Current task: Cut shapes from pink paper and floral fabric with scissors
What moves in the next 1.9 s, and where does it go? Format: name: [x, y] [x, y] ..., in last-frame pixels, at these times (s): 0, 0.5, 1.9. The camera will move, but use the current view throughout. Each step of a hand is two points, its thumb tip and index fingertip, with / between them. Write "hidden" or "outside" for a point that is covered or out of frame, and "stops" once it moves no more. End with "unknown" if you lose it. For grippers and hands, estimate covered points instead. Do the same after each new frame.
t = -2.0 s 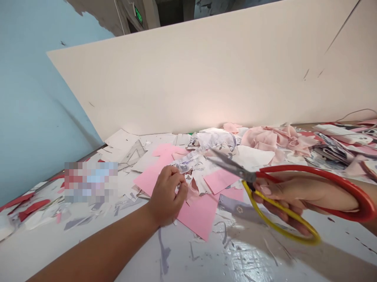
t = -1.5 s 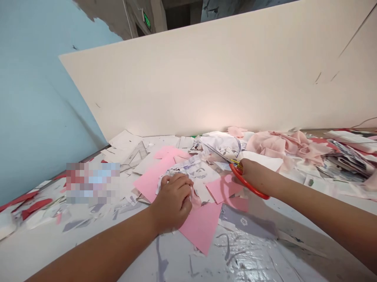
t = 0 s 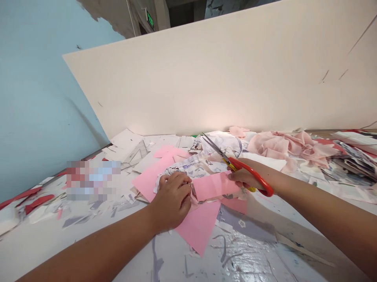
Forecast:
red and yellow scissors: [237, 167] [231, 172] [229, 174]
left hand: [185, 195]/[188, 200] [195, 202]/[204, 199] [192, 202]/[202, 205]

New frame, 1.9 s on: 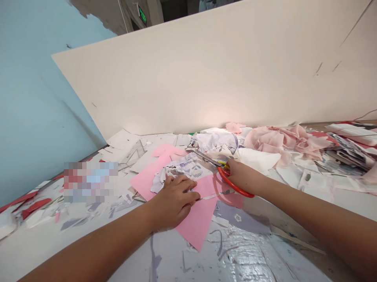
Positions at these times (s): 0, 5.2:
small pink paper rectangle: [210, 186] [230, 188]
left hand: [189, 200]/[198, 202] [224, 191]/[220, 194]

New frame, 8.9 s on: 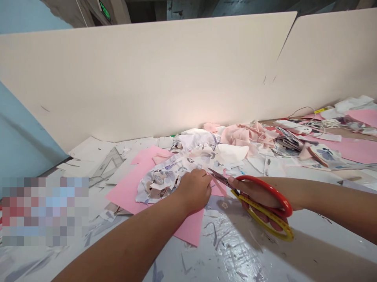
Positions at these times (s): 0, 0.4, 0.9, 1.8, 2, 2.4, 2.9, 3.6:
red and yellow scissors: [247, 194] [245, 196] [247, 196] [244, 193] [244, 192] [250, 188] [250, 168] [242, 161]
small pink paper rectangle: [213, 183] [212, 183] [212, 183] [212, 183] [212, 183] [212, 184] [210, 179] [198, 182]
left hand: [208, 184]/[207, 188] [208, 184]/[207, 188] [208, 184]/[206, 188] [208, 183]/[206, 188] [208, 184]/[206, 188] [208, 185]/[207, 188] [201, 197]/[205, 198] [204, 211]/[208, 196]
right hand: [226, 175]/[255, 209] [224, 183]/[249, 210] [228, 178]/[248, 208] unknown

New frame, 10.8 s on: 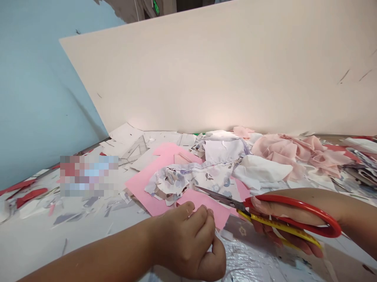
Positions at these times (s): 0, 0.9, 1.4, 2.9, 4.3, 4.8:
red and yellow scissors: [263, 213] [256, 214] [250, 210] [242, 206] [239, 195] [225, 182]
small pink paper rectangle: [207, 205] [206, 206] [206, 207] [207, 216] [207, 220] [207, 220]
floral fabric: [197, 178] [196, 178] [195, 178] [194, 181] [192, 183] [189, 181]
left hand: [212, 238]/[211, 241] [210, 239]/[210, 243] [212, 242]/[212, 247] [217, 258]/[217, 255] [218, 260]/[218, 260] [215, 259]/[218, 258]
right hand: [246, 194]/[266, 236] [240, 199]/[255, 231] [235, 198]/[248, 230] [227, 195]/[249, 224] [241, 209]/[243, 209] [235, 185]/[235, 187]

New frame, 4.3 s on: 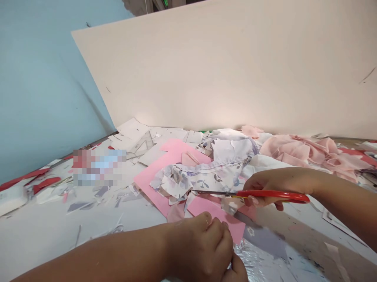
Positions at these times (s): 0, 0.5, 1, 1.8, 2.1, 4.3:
red and yellow scissors: [250, 194] [234, 180] [231, 179] [243, 181] [240, 185] [243, 194]
left hand: [228, 256]/[229, 256] [225, 254]/[228, 254] [222, 257]/[227, 255] [222, 262]/[225, 258] [223, 264]/[226, 258] unknown
right hand: [252, 208]/[253, 208] [245, 184]/[244, 186] [236, 185]/[238, 188] [256, 188]/[256, 189] [248, 190]/[245, 196] [235, 200]/[254, 205]

